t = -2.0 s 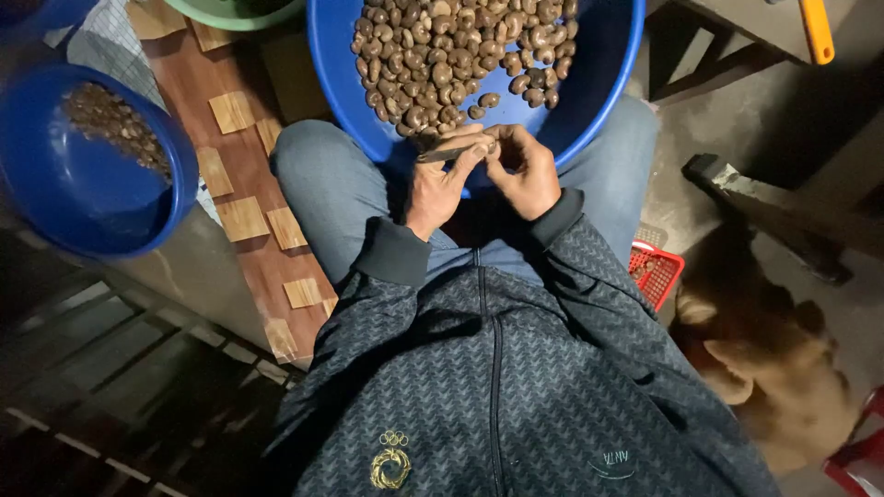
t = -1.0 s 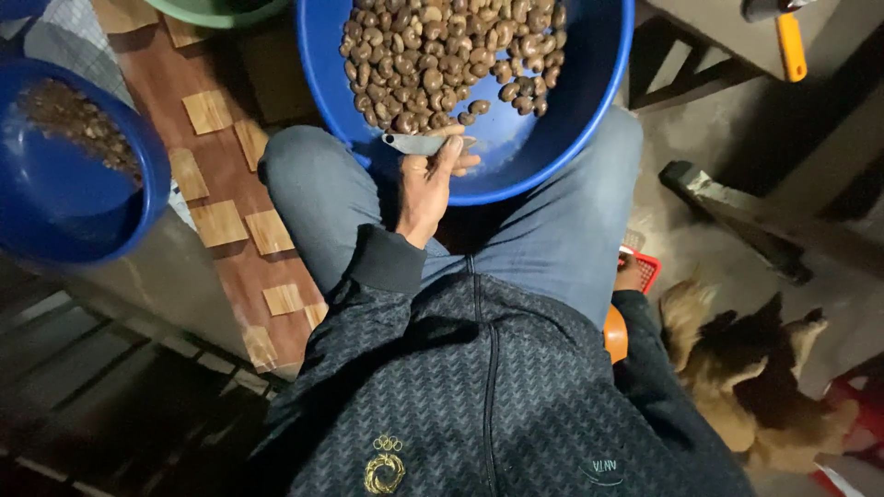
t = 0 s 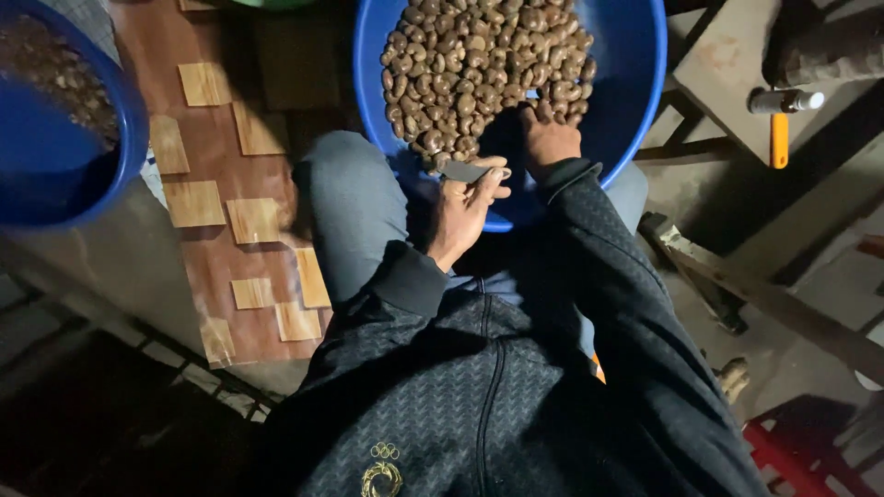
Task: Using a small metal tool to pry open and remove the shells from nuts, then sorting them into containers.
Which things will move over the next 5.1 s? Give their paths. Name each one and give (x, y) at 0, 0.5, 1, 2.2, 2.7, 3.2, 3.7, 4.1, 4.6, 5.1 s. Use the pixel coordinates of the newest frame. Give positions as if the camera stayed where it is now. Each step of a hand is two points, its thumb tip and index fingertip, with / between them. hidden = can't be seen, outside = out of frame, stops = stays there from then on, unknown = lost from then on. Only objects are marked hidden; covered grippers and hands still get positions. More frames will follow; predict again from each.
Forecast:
small flat metal prying tool: (467, 173) (458, 172) (470, 185) (475, 188) (480, 191) (476, 187) stops
brown cashew nut: hidden (524, 145) (517, 174) (521, 182) stops
left hand: (499, 176)/(504, 165) (490, 169)/(498, 160) (502, 181)/(515, 169) (514, 186)/(525, 179) (514, 189)/(525, 182) (516, 187)/(523, 184) (513, 187)/(520, 182) (505, 182)/(512, 175) (512, 187)/(521, 180) (512, 186)/(520, 180)
right hand: (530, 129)/(526, 113) (524, 144)/(528, 127) (515, 186)/(528, 170) (519, 188)/(519, 169) (514, 192)/(518, 170) (509, 193)/(516, 173) (505, 194)/(512, 175) (506, 195)/(512, 174) (505, 196)/(514, 169) (509, 196)/(518, 170)

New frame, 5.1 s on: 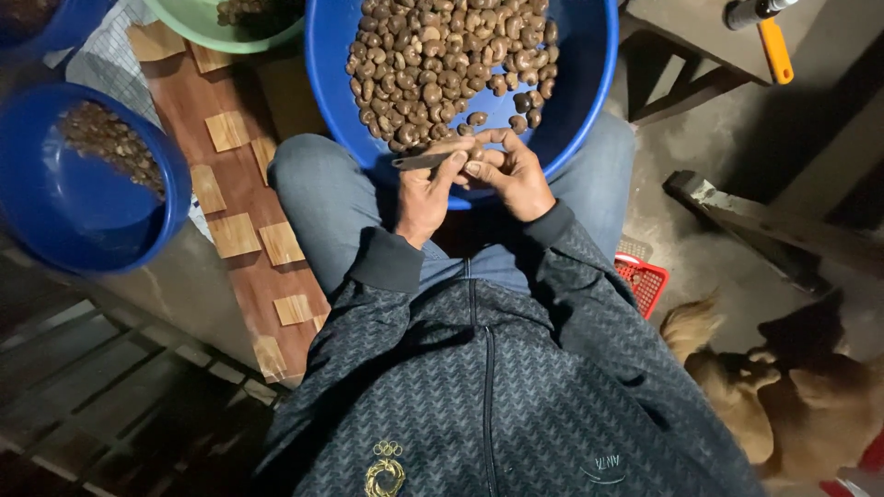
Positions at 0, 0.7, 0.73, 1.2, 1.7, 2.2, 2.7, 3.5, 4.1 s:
right hand: (470, 166)/(476, 139) (472, 166)/(480, 138) (473, 166)/(480, 138) (480, 161)/(483, 136) (480, 158)/(478, 140) (483, 152)/(479, 135) (480, 157)/(478, 136) (468, 163)/(479, 140) (465, 165)/(478, 143)

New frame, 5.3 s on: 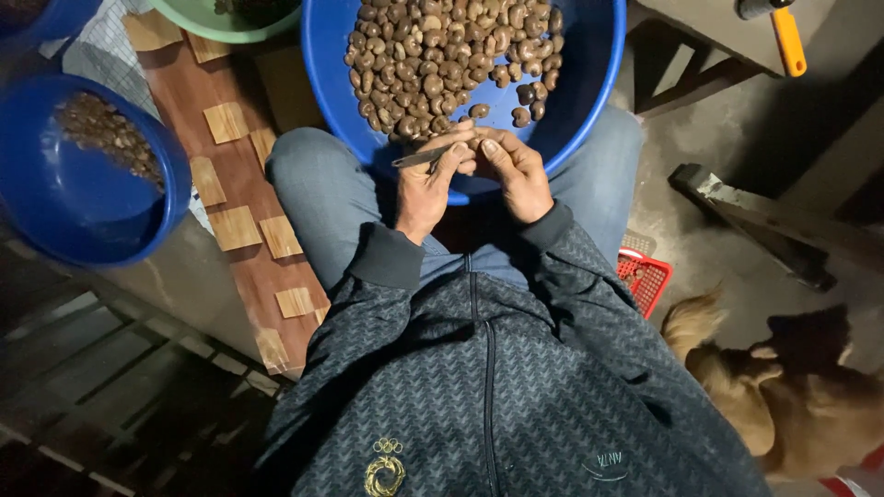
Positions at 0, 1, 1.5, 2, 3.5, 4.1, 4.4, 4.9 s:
small flat metal prying tool: (423, 157) (422, 158) (425, 160) (426, 158) (416, 150) (419, 152) (420, 154) (405, 148)
right hand: (485, 139)/(470, 136) (490, 136)/(475, 140) (502, 138)/(485, 144) (503, 138)/(487, 143) (484, 146)/(484, 139) (485, 144)/(483, 126) (483, 147)/(485, 127) (650, 137)/(650, 122)

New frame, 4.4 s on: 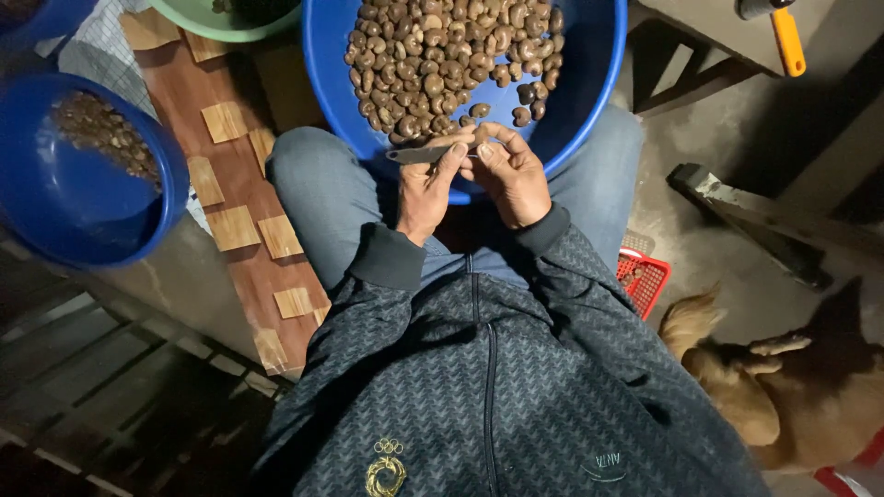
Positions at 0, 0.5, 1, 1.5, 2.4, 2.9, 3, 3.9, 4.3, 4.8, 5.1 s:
left hand: (462, 145)/(472, 138) (442, 139)/(452, 127) (443, 143)/(452, 127) (432, 142)/(444, 126) (443, 139)/(454, 128) (455, 145)/(463, 132) (446, 143)/(456, 130) (456, 145)/(465, 134) stops
right hand: (481, 148)/(483, 128) (648, 137)/(648, 123) (622, 261)/(637, 259) (537, 107)/(546, 82) (470, 148)/(466, 138) (473, 151)/(470, 138) (475, 151)/(470, 139) stops

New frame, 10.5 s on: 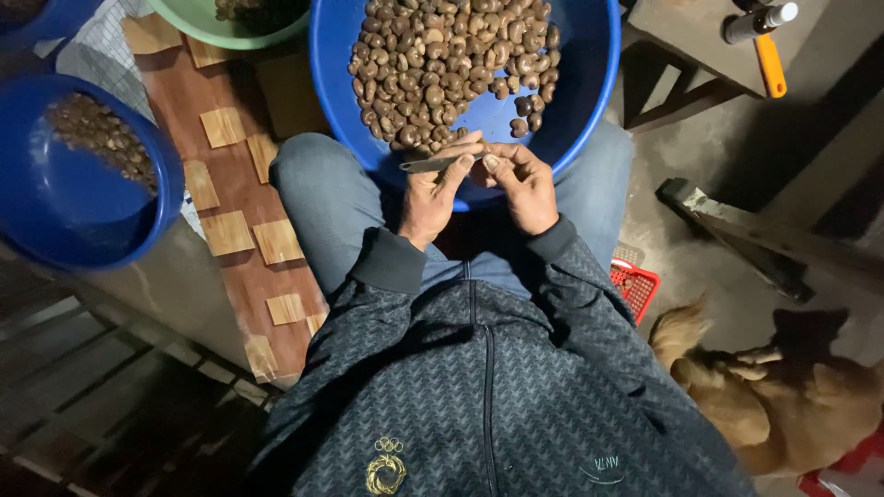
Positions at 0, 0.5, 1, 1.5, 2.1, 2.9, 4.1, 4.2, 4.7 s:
small flat metal prying tool: (431, 164) (421, 164) (420, 162) (421, 159) (426, 160) (427, 160) (411, 151) stops
left hand: (469, 158)/(483, 147) (457, 153)/(469, 140) (461, 152)/(474, 145) (464, 153)/(473, 143) (471, 154)/(482, 144) (469, 156)/(479, 150) (444, 144)/(453, 131) (442, 143)/(452, 131) (437, 142)/(451, 130)
right hand: (487, 161)/(486, 152) (481, 154)/(471, 177) (485, 155)/(476, 178) (492, 157)/(484, 150) (496, 154)/(490, 136) (492, 158)/(488, 141) (629, 244)/(649, 232) (648, 193)/(666, 176) (507, 111)/(510, 106)

